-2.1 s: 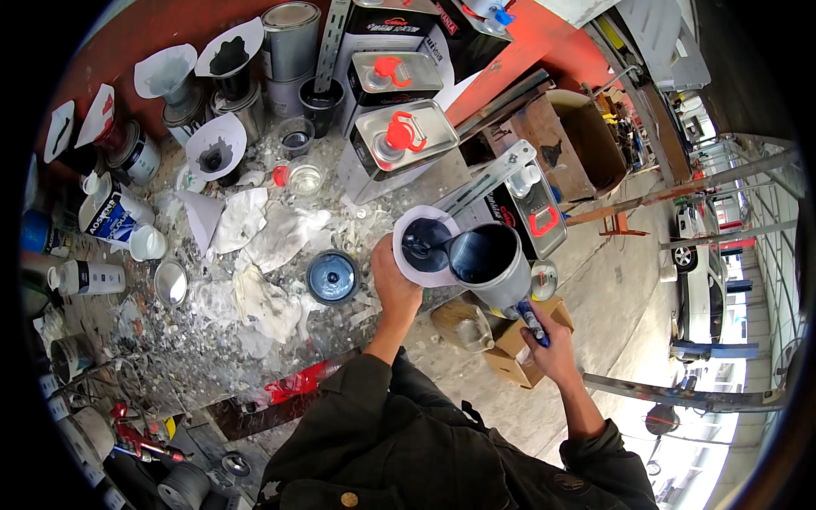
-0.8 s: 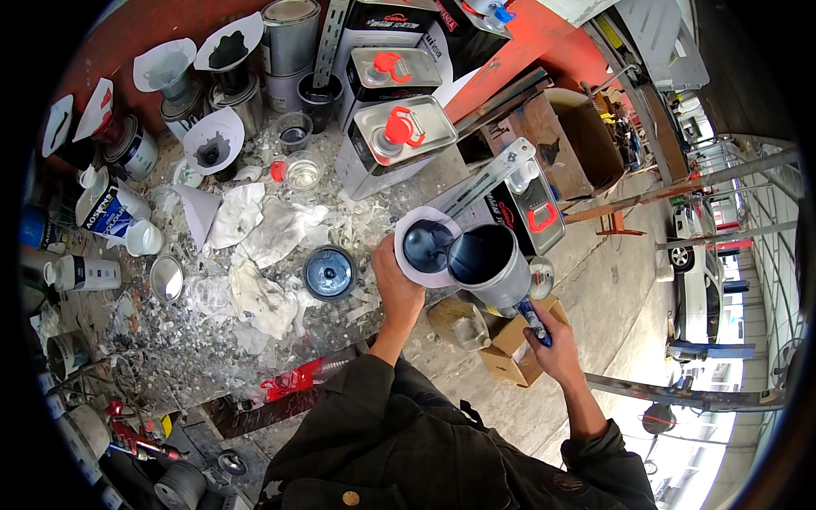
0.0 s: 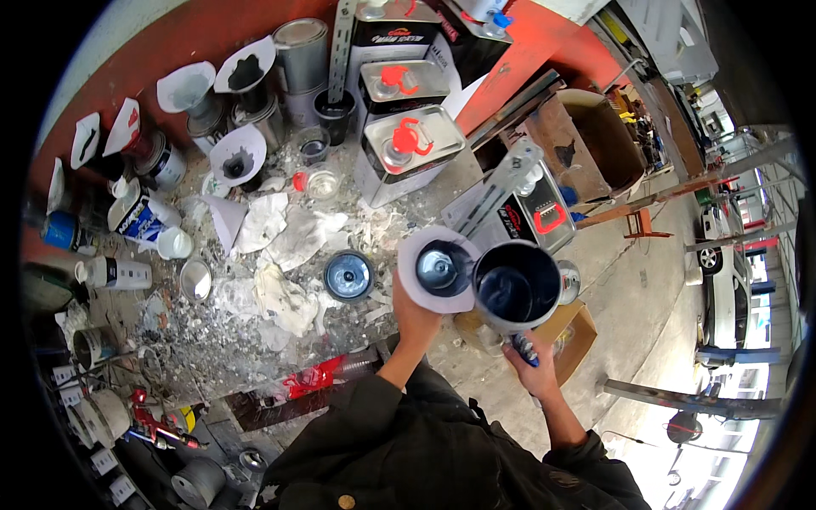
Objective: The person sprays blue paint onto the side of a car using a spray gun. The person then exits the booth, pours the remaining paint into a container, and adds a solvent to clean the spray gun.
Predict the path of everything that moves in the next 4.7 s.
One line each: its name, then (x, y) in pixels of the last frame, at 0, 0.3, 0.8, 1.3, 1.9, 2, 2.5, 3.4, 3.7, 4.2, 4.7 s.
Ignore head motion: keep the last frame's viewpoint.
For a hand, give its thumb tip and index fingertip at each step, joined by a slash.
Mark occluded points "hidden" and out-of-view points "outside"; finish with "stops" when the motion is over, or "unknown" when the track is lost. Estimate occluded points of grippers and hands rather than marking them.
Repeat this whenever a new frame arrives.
spray gun with grey cup and blue handle: (516, 296) (492, 308) (508, 293) (499, 283) (525, 296) (520, 298) (476, 305) (352, 324) (370, 325) (393, 311) (411, 301)
plastic cup with paper strainer and metal stick: (439, 269) (415, 277) (400, 273) (175, 184) (172, 159) stops
open metal solvent can with red handle: (527, 210) (527, 210) (527, 210) (527, 210) (527, 210) (527, 210) (527, 210) (518, 207) (516, 197) (532, 242) (539, 269)
left hand: (445, 287)/(414, 260) (428, 299)/(393, 266) (412, 290)/(370, 261) (206, 194)/(177, 192) (195, 159)/(165, 171) (198, 158)/(168, 168) (249, 234)/(241, 227) (396, 344)/(392, 348) (404, 353)/(397, 358) (406, 352)/(393, 347) (408, 348)/(389, 339)
right hand: (505, 348)/(511, 329) (479, 348)/(481, 337) (473, 341)/(481, 340) (465, 337)/(474, 337) (481, 342)/(485, 350) (479, 345)/(484, 352) (447, 346)/(449, 337) (488, 266)/(538, 240) (498, 238)/(542, 207) (556, 278)/(569, 198) (577, 291)/(577, 210)

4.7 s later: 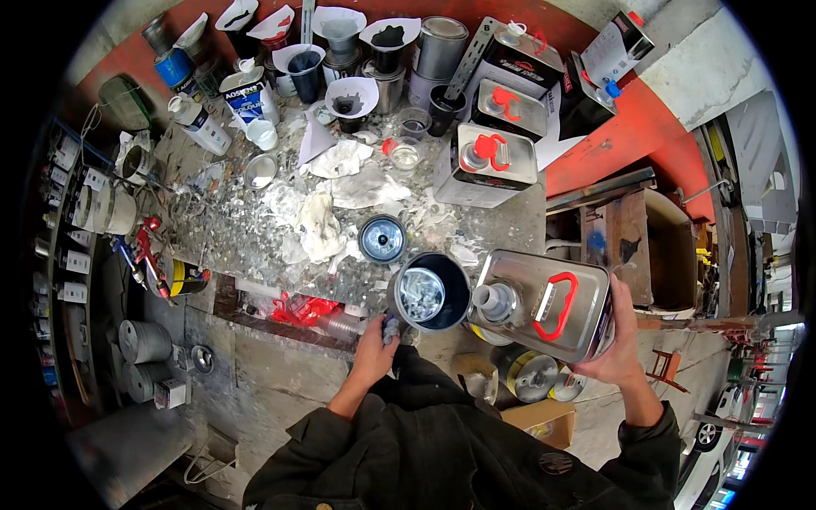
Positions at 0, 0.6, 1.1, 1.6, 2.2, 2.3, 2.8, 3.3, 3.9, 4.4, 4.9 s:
spray gun with grey cup and blue handle: (425, 297) (428, 296) (428, 298) (428, 300) (426, 303) (419, 305) (290, 307) (270, 309) (292, 287) (318, 283) (328, 313)
open metal solvent can with red handle: (543, 303) (531, 305) (531, 303) (531, 301) (544, 301) (551, 295) (553, 231) (537, 250) stops
round grey spray gun cup lid: (381, 238) (381, 238) (381, 238) (381, 238) (381, 238) (381, 238) (381, 238) (381, 238) (323, 249) (303, 269) (312, 304)
left hand: (396, 334)/(385, 317) (399, 335)/(388, 316) (398, 334)/(387, 315) (398, 334)/(388, 315) (405, 339)/(397, 321) (403, 341)/(396, 325) (327, 355)/(324, 353) (282, 340)/(272, 327) (274, 322)/(268, 313) (304, 317)/(299, 303) (311, 337)/(311, 320)
right hand: (570, 359)/(605, 275) (574, 356)/(590, 267) (574, 354)/(588, 263) (575, 352)/(588, 263) (566, 354)/(607, 268) (568, 342)/(613, 267) (548, 257)/(605, 253) (414, 298)/(461, 268) (348, 296)/(329, 196) (342, 314)/(282, 241) (329, 362)/(305, 275)

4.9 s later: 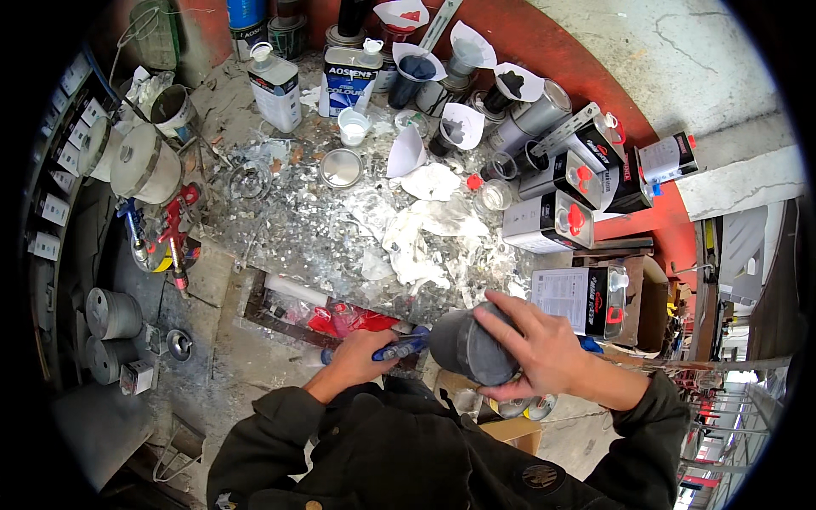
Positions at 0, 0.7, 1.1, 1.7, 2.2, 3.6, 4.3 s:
spray gun with grey cup and blue handle: (451, 343) (349, 318) (331, 263) (372, 262) (338, 230) (292, 454) outside
round grey spray gun cup lid: (493, 344) (356, 295) (356, 235) (410, 244) (344, 180) (262, 440) outside
crumpled off-white rag: (414, 252) (414, 252) (456, 232) (393, 249) (401, 232) hidden hidden
left hand: (395, 359)/(396, 342) (354, 350)/(344, 347) (312, 318)/(296, 318) (335, 315)/(317, 307) (354, 300)/(349, 304) (336, 463)/(337, 457) outside
right hand: (489, 392)/(481, 316) (426, 269)/(436, 216) (458, 241)/(457, 225) (418, 256)/(405, 230) (386, 266)/(425, 201) (407, 330)/(392, 286) outside

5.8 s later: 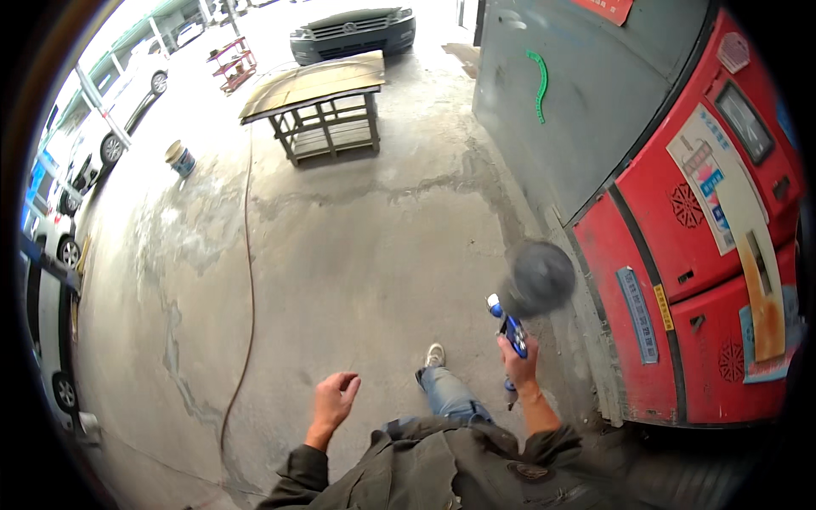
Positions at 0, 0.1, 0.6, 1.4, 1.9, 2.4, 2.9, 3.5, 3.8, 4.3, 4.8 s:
spray gun with grey cup and blue handle: (523, 300) (516, 244) (483, 88) (437, 21) (431, 17) (436, 3) (462, 2) (506, 6) outside outside outside
round grey spray gun cup lid: (543, 274) (535, 219) (494, 75) (445, 19) (433, 16) (440, 3) (465, 2) (509, 6) outside outside outside
grey metal booth door: (481, 20) (481, 20) (481, 20) (481, 20) (481, 20) (481, 20) outside (539, 8) outside outside outside
left hand: (358, 380)/(355, 378) (360, 349)/(357, 347) (390, 135)/(388, 139) (434, 28)/(430, 24) (430, 16)/(428, 16) (435, 3)/(433, 4) (459, 1)/(459, 2) (505, 5)/(506, 6) outside outside outside
right hand: (503, 339)/(505, 340) (498, 284)/(500, 284) (470, 107)/(471, 108) (427, 24)/(426, 24) (450, 11)/(451, 11) outside outside outside outside (537, 2)/(536, 2) outside

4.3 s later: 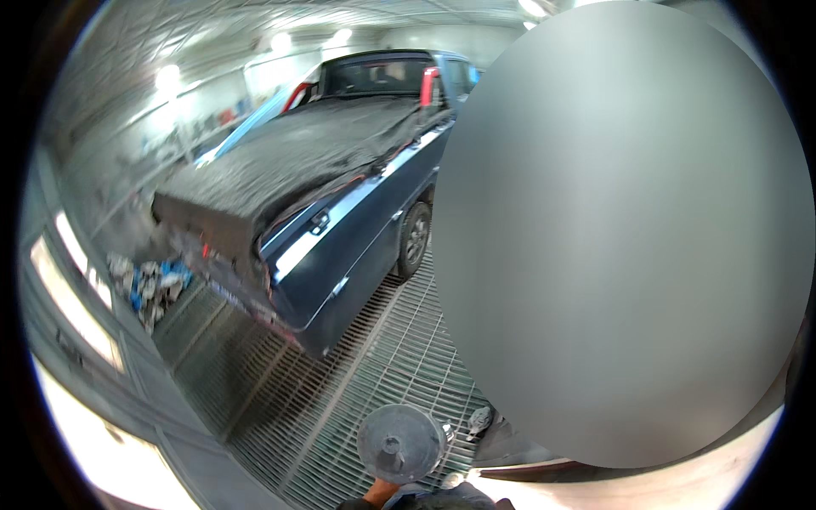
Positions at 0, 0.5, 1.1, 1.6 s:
spray gun with grey cup and blue handle: (400, 453) (371, 386) outside outside
round grey spray gun cup lid: (399, 444) (362, 372) outside outside
grey metal booth door: (637, 486) (682, 417) hidden hidden
left hand: (411, 455)/(403, 441) (406, 421)/(416, 403) outside outside
right hand: (451, 455)/(453, 459) outside outside outside

